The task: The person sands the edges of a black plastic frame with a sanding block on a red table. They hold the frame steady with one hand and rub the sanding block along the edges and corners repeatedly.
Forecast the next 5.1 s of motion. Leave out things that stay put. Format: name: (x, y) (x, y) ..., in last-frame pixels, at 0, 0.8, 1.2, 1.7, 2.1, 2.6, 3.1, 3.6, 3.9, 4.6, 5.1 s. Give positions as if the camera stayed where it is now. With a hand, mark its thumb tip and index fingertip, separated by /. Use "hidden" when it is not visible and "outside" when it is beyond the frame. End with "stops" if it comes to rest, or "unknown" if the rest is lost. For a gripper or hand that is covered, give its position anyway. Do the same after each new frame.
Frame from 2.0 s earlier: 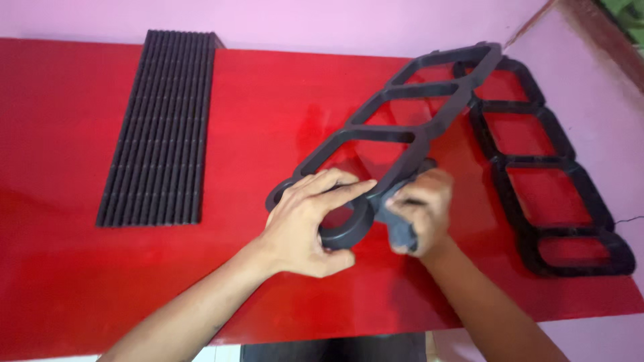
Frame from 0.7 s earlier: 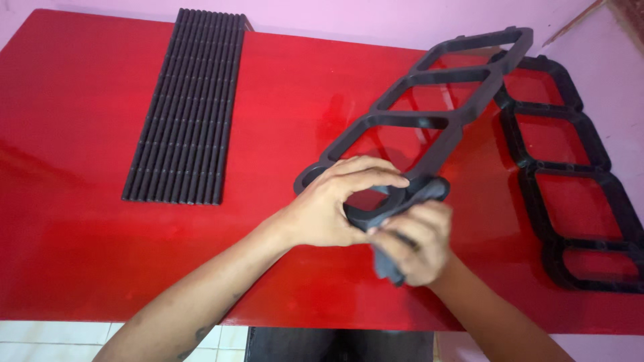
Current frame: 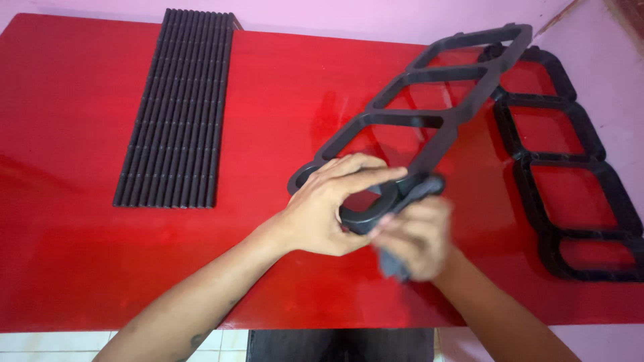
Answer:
black plastic ladder-shaped frame: (417, 109) (431, 111) (432, 110) (426, 113) (425, 113) (421, 116) (405, 118) (379, 141) (372, 148) (362, 172) (366, 170)
gray cloth sanding pad: (401, 235) (484, 177) (407, 198) (411, 195) (402, 203) (451, 161) (452, 197) (468, 181) (463, 167) (353, 163) (379, 143)
left hand: (374, 232)/(403, 172) (356, 203)/(379, 146) (361, 212)/(391, 149) (360, 213)/(393, 144) (359, 217)/(395, 150) (364, 225)/(400, 161) (359, 235)/(394, 179) (337, 239)/(370, 186) (337, 240)/(368, 196) (341, 200)/(311, 133) (318, 180)/(322, 129)
right hand: (372, 238)/(374, 235) (492, 159)/(503, 155) (394, 195)/(400, 190) (391, 202)/(400, 189) (383, 202)/(390, 199) (454, 142)/(464, 131) (454, 172)/(460, 164) (470, 162)/(476, 151) (466, 158)/(465, 146) (364, 170)/(336, 156) (341, 161)/(334, 153)

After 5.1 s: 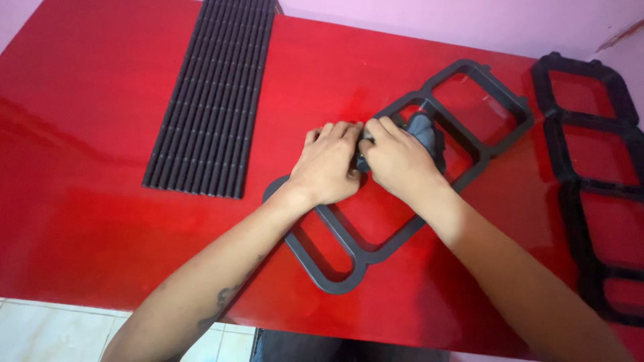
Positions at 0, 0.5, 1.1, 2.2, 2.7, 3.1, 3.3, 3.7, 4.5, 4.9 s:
black plastic ladder-shaped frame: (399, 167) (397, 166) (403, 165) (403, 164) (399, 165) (398, 178) (408, 186) (412, 194) stops
gray cloth sanding pad: (415, 141) (418, 172) (418, 173) (396, 112) (407, 114) (385, 149) (426, 127) (407, 138) (387, 162) (413, 135)
left hand: (350, 173)/(358, 123) (351, 166)/(357, 123) (348, 162)/(371, 126) (358, 164)/(366, 125) (358, 171)/(362, 126) (355, 160)/(358, 152) (364, 165)/(350, 166) (372, 188)/(359, 169) (363, 198)/(373, 131) (366, 197)/(365, 119)
right hand: (373, 156)/(368, 147) (414, 192)/(395, 177) (431, 184)/(411, 161) (400, 119)/(392, 103) (403, 121)/(412, 108) (386, 152)/(376, 137) (425, 125)/(416, 107) (412, 141)/(394, 118) (384, 170)/(372, 156) (404, 127)/(404, 112)

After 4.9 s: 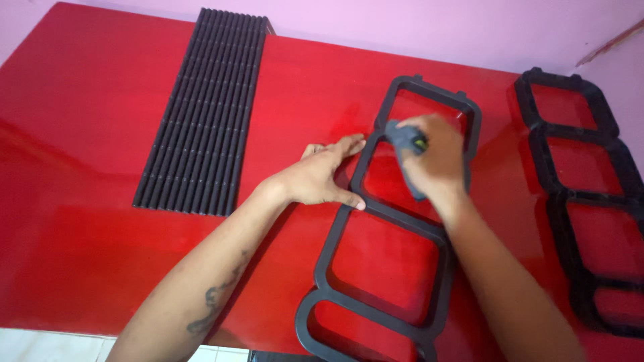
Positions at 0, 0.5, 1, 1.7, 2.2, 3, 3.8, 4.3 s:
gray cloth sanding pad: (408, 149) (390, 174) (392, 171) (399, 176) (391, 170) (390, 169) (394, 179) (391, 174)
left hand: (361, 210)/(361, 133) (362, 214)/(368, 138) (363, 217)/(369, 139) (365, 216)/(368, 135) (364, 216)/(368, 134) (365, 215)/(368, 134) (372, 220)/(373, 133) (371, 219)/(373, 130)
right hand: (399, 141)/(399, 127) (374, 179)/(374, 171) (374, 175)/(380, 172) (377, 173)/(377, 170) (373, 169)/(379, 171) (373, 170)/(383, 176) (377, 176)/(381, 180) (375, 175)/(382, 182)

